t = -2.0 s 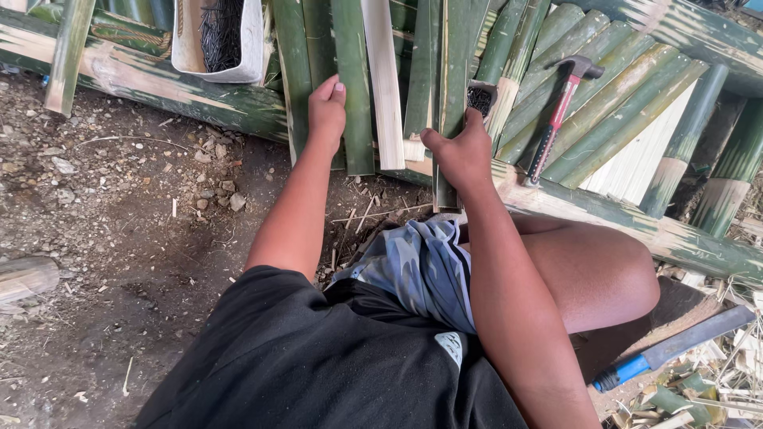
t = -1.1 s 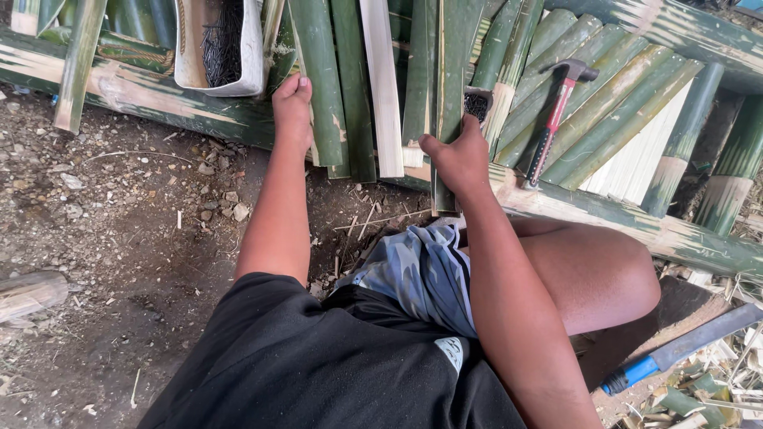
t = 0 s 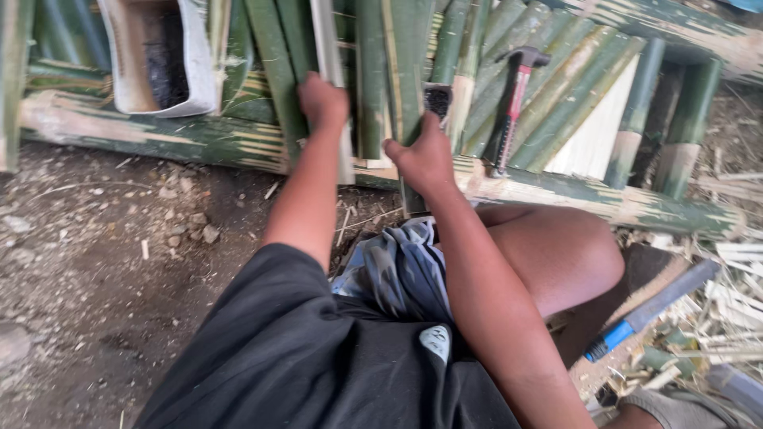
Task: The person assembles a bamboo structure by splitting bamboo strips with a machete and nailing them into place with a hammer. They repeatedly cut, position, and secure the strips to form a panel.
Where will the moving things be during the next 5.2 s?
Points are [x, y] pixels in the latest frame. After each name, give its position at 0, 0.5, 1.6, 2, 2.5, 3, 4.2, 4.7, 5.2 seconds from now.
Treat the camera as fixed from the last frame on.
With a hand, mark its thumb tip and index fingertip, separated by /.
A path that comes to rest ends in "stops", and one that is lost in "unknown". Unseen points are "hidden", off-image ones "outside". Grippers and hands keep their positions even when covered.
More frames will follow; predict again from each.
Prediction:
machete with blue handle: [656, 306] [656, 306] [656, 306] [628, 316] [596, 326] [593, 345] [607, 345] [607, 345] [597, 341]
long green bamboo strip: [407, 93] [354, 91] [394, 29] [740, 151] [703, 254] [577, 354] [564, 364] [565, 360] [556, 346]
pale split bamboo strip: [331, 72] [278, 89] [331, 59] stops
narrow green bamboo strip: [303, 60] [343, 75] stops
left hand: [332, 86]/[323, 82] [276, 94]/[273, 89] [436, 128]/[460, 62] [662, 178]/[684, 123] [670, 260]/[686, 226] [638, 368]/[599, 361] [626, 375]/[591, 354] [625, 376]/[595, 352] [615, 366]/[587, 340]
right hand: [388, 142]/[419, 122] [349, 150]/[387, 118] [475, 161]/[495, 107] outside [578, 359]/[602, 374] [594, 383]/[591, 381] [602, 376]/[592, 377] [609, 386]/[597, 382] [599, 381]/[586, 377]

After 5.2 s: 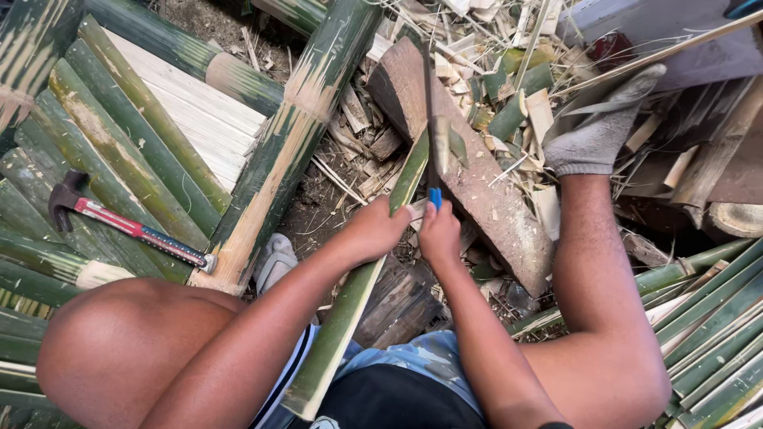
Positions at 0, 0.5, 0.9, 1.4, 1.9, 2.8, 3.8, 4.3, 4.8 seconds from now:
machete with blue handle: [432, 131] [430, 134] [475, 125] [423, 133] [553, 128] [525, 111] [437, 118] [391, 11] outside
long green bamboo strip: [364, 272] [352, 267] [358, 262] [352, 262] [370, 264] [364, 261] [259, 147] [203, 94] [191, 93]
left hand: [408, 213]/[384, 208] [395, 222]/[367, 197] [395, 225]/[369, 196] [392, 232]/[366, 199] [413, 197]/[400, 209] [406, 216]/[377, 192] [269, 116]/[212, 103] [191, 54]/[128, 18] [192, 59]/[137, 20]
right hand: [442, 199]/[438, 201] [436, 196]/[434, 200] [463, 195]/[448, 197] [433, 199]/[434, 204] [468, 222]/[453, 214] [468, 205]/[457, 203] [427, 188]/[423, 200] [354, 127]/[362, 118] [337, 111]/[344, 92]

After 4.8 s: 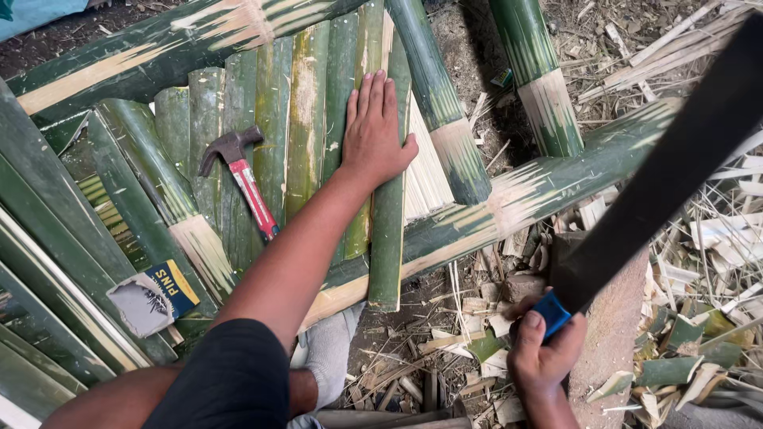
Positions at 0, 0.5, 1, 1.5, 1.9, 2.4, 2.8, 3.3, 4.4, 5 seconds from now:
machete with blue handle: [650, 191] [522, 222] [486, 257] [482, 244] [577, 233] [631, 356] [599, 316] [666, 347] [624, 332] [570, 310]
long green bamboo strip: [390, 167] [391, 180] [388, 204] [389, 204] [394, 197] [473, 284] [500, 312] [511, 342] [531, 341] [464, 309]
left hand: [412, 141]/[393, 88] [407, 195]/[402, 189] [409, 198]/[404, 190] [410, 197]/[405, 190] [416, 195]/[410, 185] [521, 280]/[486, 272] [506, 321]/[490, 291] [474, 361]/[477, 335] [503, 365]/[504, 341] [478, 328]/[470, 291]
right hand: [533, 310]/[550, 292] [548, 282]/[557, 265] [541, 254]/[540, 243] [535, 228]/[533, 220] [599, 261]/[599, 239] [562, 415]/[558, 415] [558, 376]/[563, 379] [591, 401]/[595, 400] [584, 372]/[594, 373] [539, 356]/[548, 352]

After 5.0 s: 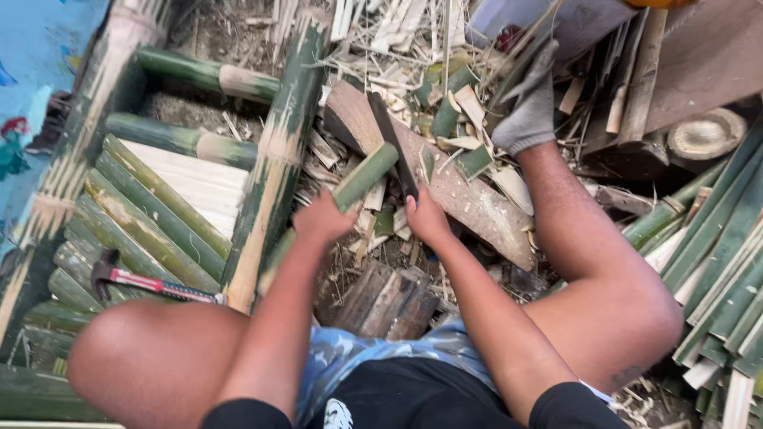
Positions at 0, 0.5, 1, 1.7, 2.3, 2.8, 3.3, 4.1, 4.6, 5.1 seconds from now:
machete with blue handle: [395, 153] [394, 129] [384, 156] [379, 157] [383, 146] [390, 154] [401, 116] [343, 91] stops
long green bamboo strip: [330, 214] [298, 162] [290, 162] [290, 174] [293, 174] [295, 176] [206, 130] [203, 147] [207, 155] hidden
left hand: [346, 215]/[327, 202] [305, 165]/[309, 160] [308, 165]/[314, 159] [307, 177]/[310, 170] [304, 179]/[310, 165] [305, 184]/[310, 168] [217, 154]/[234, 137] [199, 130]/[160, 106] unknown
right hand: [410, 196]/[419, 189] [415, 199]/[420, 188] [406, 206]/[414, 197] [400, 203]/[408, 200] [405, 198]/[412, 196] [407, 205]/[416, 201] [377, 162]/[380, 142] [227, 190]/[217, 161] [239, 186]/[219, 156] [231, 196]/[213, 171]

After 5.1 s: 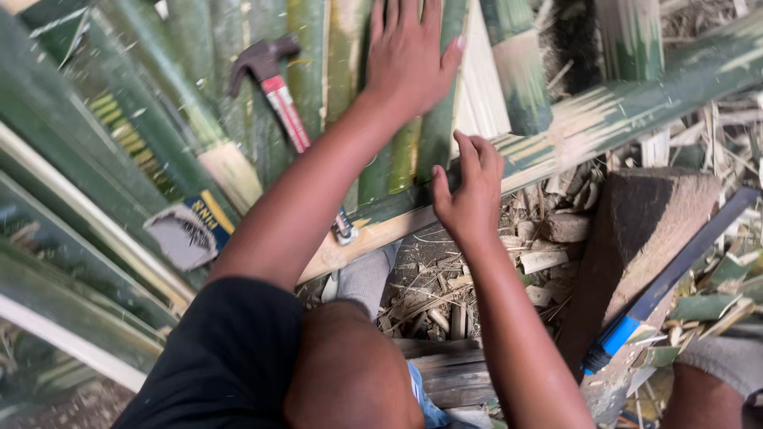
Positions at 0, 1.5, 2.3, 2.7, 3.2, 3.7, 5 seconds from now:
claw hammer with red and blue handle: [294, 129] [490, 189] [520, 140] outside outside outside outside
small cardboard box of nails: [191, 231] [353, 85] [357, 76] stops
right hand: [432, 170]/[452, 130] [475, 252]/[481, 259] [507, 208]/[506, 217] [541, 93]/[544, 111] [530, 41]/[547, 60] [520, 17]/[541, 31] [520, 13]/[546, 27]

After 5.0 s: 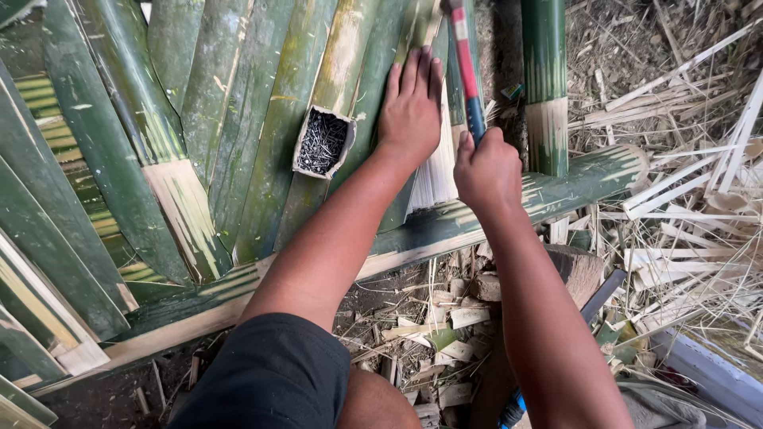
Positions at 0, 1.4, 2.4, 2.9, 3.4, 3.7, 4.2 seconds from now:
claw hammer with red and blue handle: [469, 74] [409, 285] [148, 374] outside [50, 414] [389, 308] [439, 316]
left hand: [432, 106]/[430, 60] [284, 274]/[291, 258] outside outside outside [229, 345]/[230, 328] [379, 255]/[384, 249]
right hand: [467, 136]/[484, 150] [389, 336]/[389, 332] [213, 421]/[234, 384] outside outside [389, 375]/[398, 378] [441, 378]/[439, 392]

